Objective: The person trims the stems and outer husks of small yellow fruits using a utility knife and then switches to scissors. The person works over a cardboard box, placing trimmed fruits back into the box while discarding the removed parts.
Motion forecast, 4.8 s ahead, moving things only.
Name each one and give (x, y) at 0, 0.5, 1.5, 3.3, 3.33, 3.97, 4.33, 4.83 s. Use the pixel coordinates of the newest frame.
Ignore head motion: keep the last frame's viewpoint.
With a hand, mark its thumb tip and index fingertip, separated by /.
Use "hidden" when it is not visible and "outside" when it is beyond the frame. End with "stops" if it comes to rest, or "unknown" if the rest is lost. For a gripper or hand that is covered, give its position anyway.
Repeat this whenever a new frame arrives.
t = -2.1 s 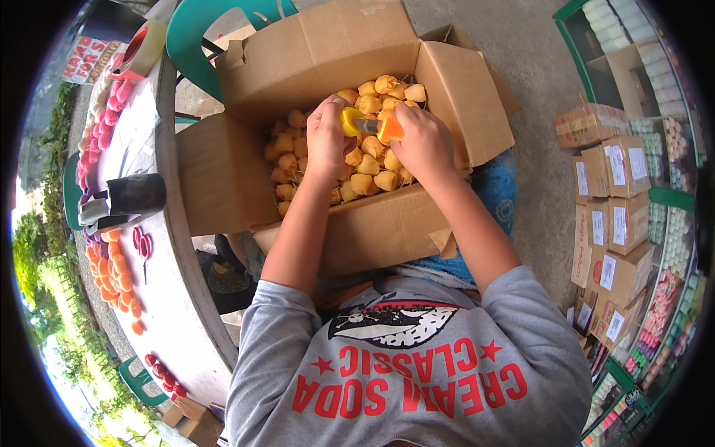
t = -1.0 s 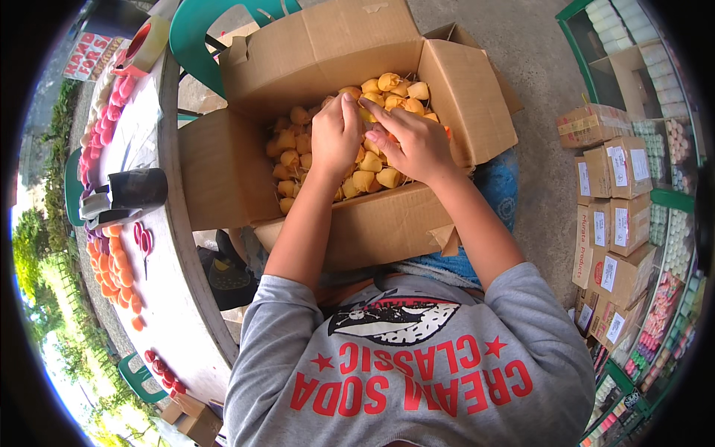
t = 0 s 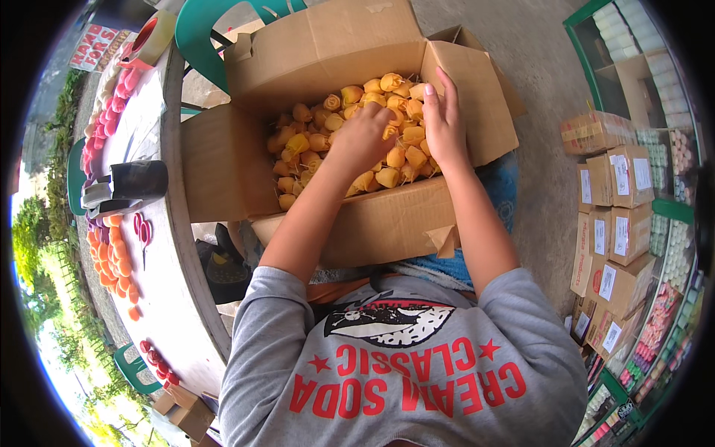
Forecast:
yellow and orange utility knife: (427, 119) (436, 115) (412, 122) (399, 131) (399, 133) (400, 132) (403, 130) (414, 120)
small yellow bud-shaped piece: hidden (407, 130) (383, 133) (355, 115) (360, 118) (366, 123) (367, 119) (346, 150)
left hand: (395, 137)/(390, 121) (405, 138)/(416, 121) (368, 107)/(380, 116) (342, 92)/(362, 102) (345, 94)/(365, 104) (359, 99)/(372, 113) (358, 97)/(371, 111) (339, 122)/(341, 140)
right hand: (427, 89)/(435, 76) (445, 90)/(430, 79) (402, 107)/(405, 90) (393, 121)/(391, 100) (392, 123)/(390, 102) (389, 126)/(388, 103) (392, 122)/(395, 99) (409, 99)/(417, 88)

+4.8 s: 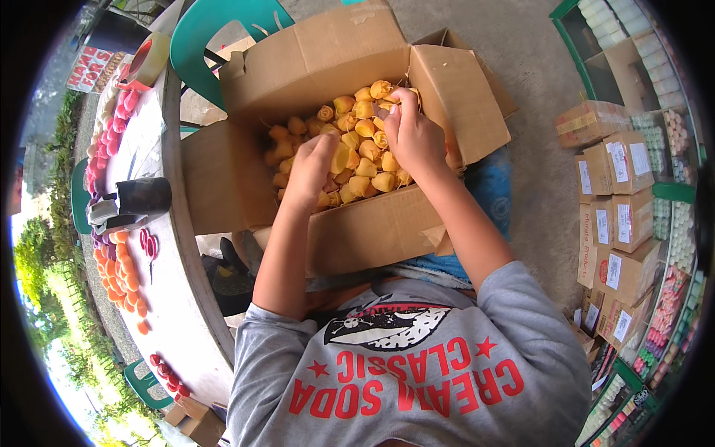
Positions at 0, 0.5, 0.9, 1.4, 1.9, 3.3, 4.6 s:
yellow and orange utility knife: (404, 125) (434, 123) (433, 127) (396, 138) (406, 123) (391, 131) (421, 111)
small yellow bud-shaped piece: (340, 158) (276, 179) (276, 179) (276, 179) (276, 179) hidden hidden
small yellow bud-shaped piece: hidden hidden (401, 132) (360, 131) (349, 159) hidden hidden
left hand: (332, 132)/(336, 149) (373, 141)/(363, 128) (401, 139)/(403, 122) (342, 115)/(359, 120) (328, 134)/(334, 140) (336, 105)/(352, 109) (369, 140)/(360, 123)
right hand: (398, 105)/(406, 93) (447, 89)/(436, 89) (444, 92)/(433, 88) (381, 132)/(378, 113) (398, 105)/(408, 97) (381, 122)/(387, 109) (416, 95)/(423, 93)

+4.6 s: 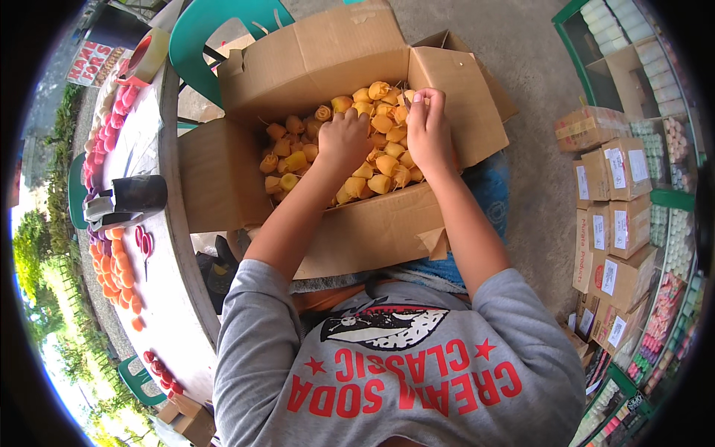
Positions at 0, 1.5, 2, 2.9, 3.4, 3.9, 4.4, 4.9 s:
yellow and orange utility knife: (418, 114) (410, 121) (383, 150) (423, 141) (420, 128) (379, 135) (376, 140) (373, 139)
small yellow bud-shaped piece: hidden (315, 134) (346, 142) hidden hidden hidden hidden hidden
small yellow bud-shaped piece: hidden hidden hidden hidden (378, 116) (336, 122) (344, 127) (332, 124)
left hand: (366, 141)/(356, 124) (296, 114)/(323, 123) (330, 120)/(346, 131) (316, 155)/(306, 142) (378, 120)/(375, 110) (318, 109)/(338, 109) (325, 113)/(341, 116) (313, 112)/(332, 112)
right hand: (413, 98)/(420, 95) (400, 107)/(407, 100) (373, 135)/(373, 120) (425, 87)/(424, 88) (425, 89)/(418, 95) (363, 138)/(375, 132) (357, 142)/(373, 136) (357, 140)/(372, 138)

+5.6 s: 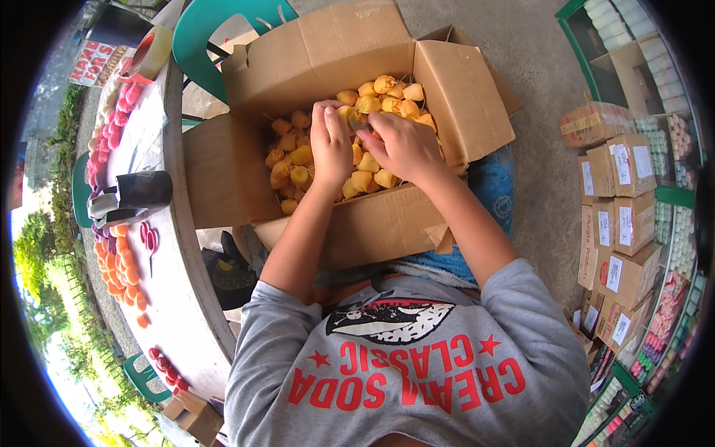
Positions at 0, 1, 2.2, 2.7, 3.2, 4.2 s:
yellow and orange utility knife: (380, 133) (427, 112) (388, 138) (413, 118) hidden hidden
left hand: (326, 109)/(341, 108) (397, 168)/(397, 150) (321, 111)/(346, 116) (306, 120)/(328, 119) (341, 142)/(335, 126) (332, 96)/(352, 96)
right hand: (366, 129)/(383, 128) (433, 84)/(419, 96) (375, 129)/(384, 137) (401, 103)/(400, 114) (431, 85)/(425, 94) (395, 108)/(397, 114)

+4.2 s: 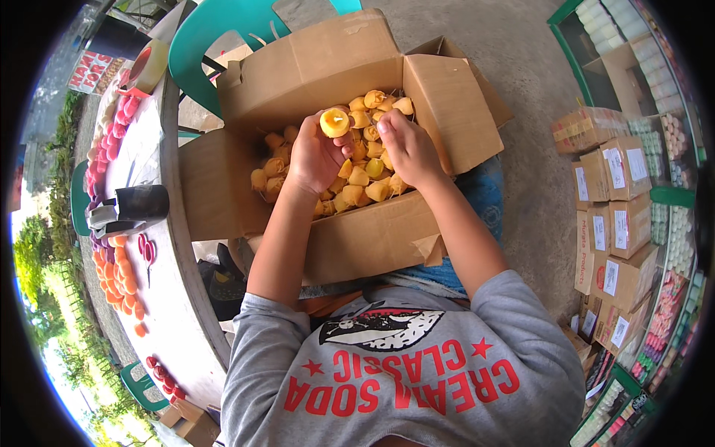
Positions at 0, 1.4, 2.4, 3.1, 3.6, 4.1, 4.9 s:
yellow and orange utility knife: hidden (378, 147) (403, 118) (425, 133) (393, 148) (381, 159) (406, 121)
small yellow bud-shaped piece: (334, 122) (320, 149) (324, 146) hidden hidden hidden hidden
small yellow bud-shaped piece: hidden hidden hidden hidden (337, 139) (342, 150) (285, 149)
left hand: (322, 112)/(341, 112) (306, 133)/(324, 140) (306, 131)/(317, 139) (356, 187)/(360, 170) (326, 126)/(342, 130) (325, 131)/(331, 134) (271, 135)/(272, 139)
right hand: (382, 124)/(385, 129) (365, 143)/(374, 146) (407, 102)/(403, 114) (442, 100)/(416, 96) (382, 137)/(383, 147) (363, 154)/(378, 157) (409, 107)/(404, 120)

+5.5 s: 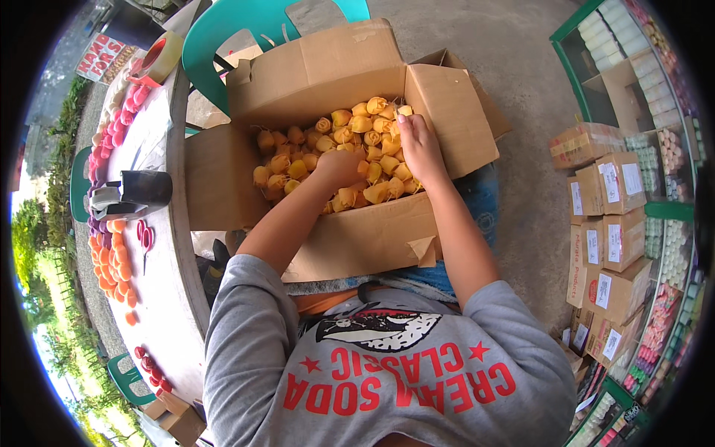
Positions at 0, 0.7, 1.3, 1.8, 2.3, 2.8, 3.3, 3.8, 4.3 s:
yellow and orange utility knife: hidden hidden (437, 131) (430, 129) (386, 148) (385, 156) (402, 133) (440, 133) (432, 130)
small yellow bud-shaped piece: hidden (336, 129) (317, 123) stops
small yellow bud-shaped piece: hidden hidden hidden hidden (340, 143) (347, 155) (313, 162) hidden hidden
left hand: (364, 177)/(356, 162) (341, 124)/(338, 123) (395, 153)/(398, 136) (400, 149)/(391, 131) (333, 129)/(353, 131) (337, 131)/(344, 144) (304, 143)/(304, 154) (376, 137)/(381, 119) (381, 129)/(366, 118)
right hand: (401, 117)/(403, 126) (399, 115)/(399, 125) (448, 115)/(442, 107) (439, 114)/(435, 104) (376, 136)/(382, 146) (369, 151)/(374, 151) (402, 117)/(397, 132) (466, 113)/(439, 121) (444, 113)/(421, 128)

